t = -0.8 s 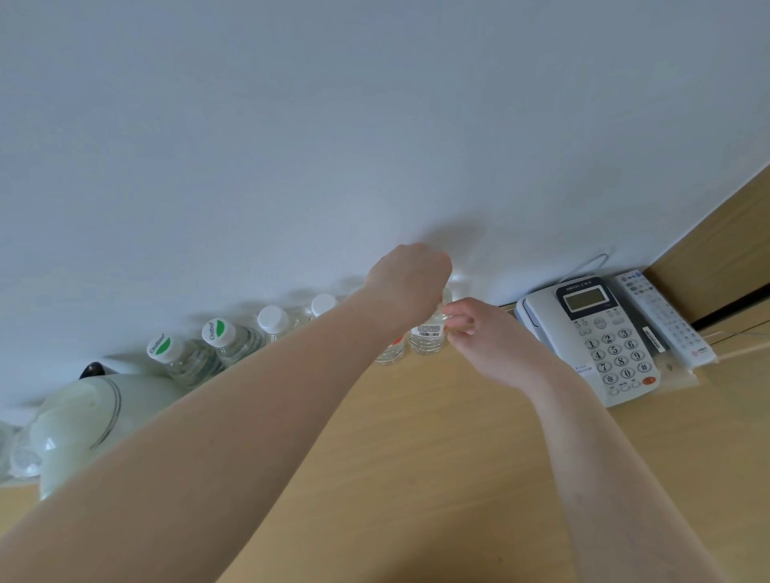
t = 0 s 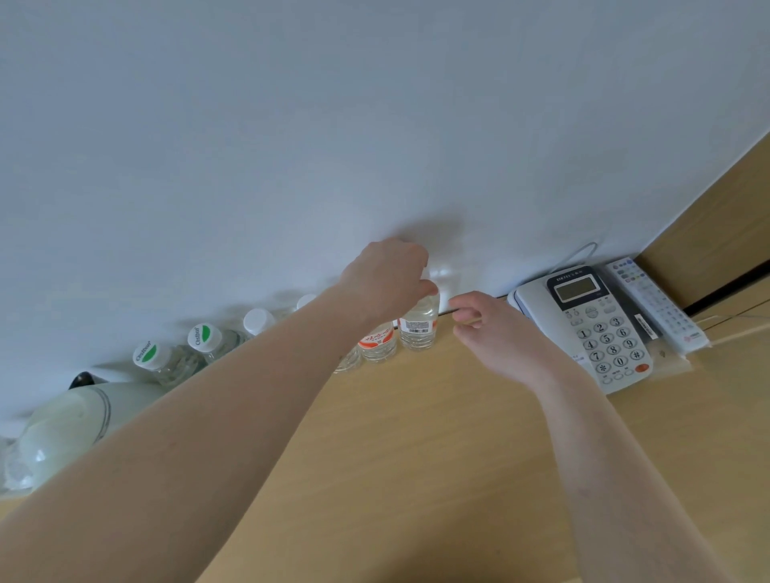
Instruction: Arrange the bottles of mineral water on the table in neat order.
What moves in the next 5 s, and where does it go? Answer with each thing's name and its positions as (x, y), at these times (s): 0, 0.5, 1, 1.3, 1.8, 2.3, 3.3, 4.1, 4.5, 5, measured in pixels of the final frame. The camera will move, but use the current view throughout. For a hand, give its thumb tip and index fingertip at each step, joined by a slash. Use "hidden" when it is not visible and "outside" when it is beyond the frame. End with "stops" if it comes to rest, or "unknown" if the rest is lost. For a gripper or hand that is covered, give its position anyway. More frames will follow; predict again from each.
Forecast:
red-label water bottle: (345, 358) (345, 358) (345, 358) (345, 358) (345, 358) (345, 358) (345, 358) (345, 358) (327, 338) (327, 336)
red-label water bottle: (378, 341) (378, 341) (378, 341) (378, 341) (378, 341) (378, 341) (366, 325) (359, 327) stops
red-label water bottle: (419, 316) (420, 319) (421, 318) (419, 318) (416, 316) (411, 316) (401, 311) (385, 319) (361, 333) (361, 333)
left hand: (433, 281)/(415, 266) (427, 285)/(426, 261) (427, 286)/(416, 263) (420, 285)/(418, 261) (409, 282)/(419, 261) (384, 298)/(379, 268) (354, 295)/(362, 281) (312, 317)/(313, 285) (317, 313)/(312, 288) (315, 305)/(306, 297)
right hand: (460, 318)/(449, 299) (462, 320)/(452, 297) (466, 316)/(456, 293) (465, 315)/(456, 290) (440, 315)/(438, 286) (407, 293)/(414, 253) (396, 289)/(400, 271) (385, 288)/(382, 257) (359, 305)/(355, 268) (361, 300)/(356, 273)

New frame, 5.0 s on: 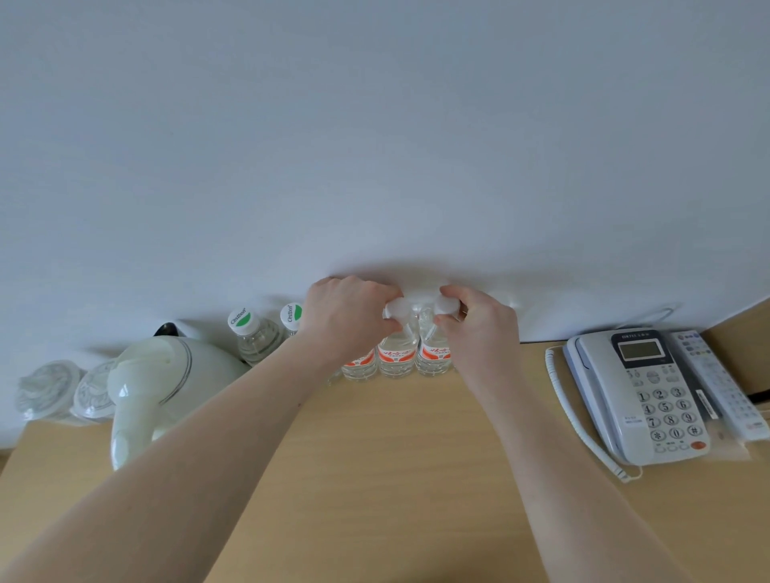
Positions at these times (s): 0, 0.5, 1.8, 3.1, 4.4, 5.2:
green-label water bottle: (257, 338) (257, 338) (257, 338) (257, 338) (266, 355) (268, 359)
green-label water bottle: (298, 328) (298, 328) (298, 328) (309, 352) stops
red-label water bottle: (360, 361) (360, 361) (350, 346) (345, 347) (354, 345) (354, 345)
red-label water bottle: (397, 341) (398, 341) (380, 350) stops
left hand: (401, 309)/(392, 300) (400, 317)/(398, 290) (341, 319)/(348, 291) (297, 317)/(314, 301) (254, 313)/(264, 296) (250, 319)/(261, 298)
right hand: (445, 315)/(444, 288) (442, 316)/(443, 289) (364, 309)/(384, 281) (341, 318)/(341, 292) (494, 305)/(486, 285) (496, 307)/(487, 285)

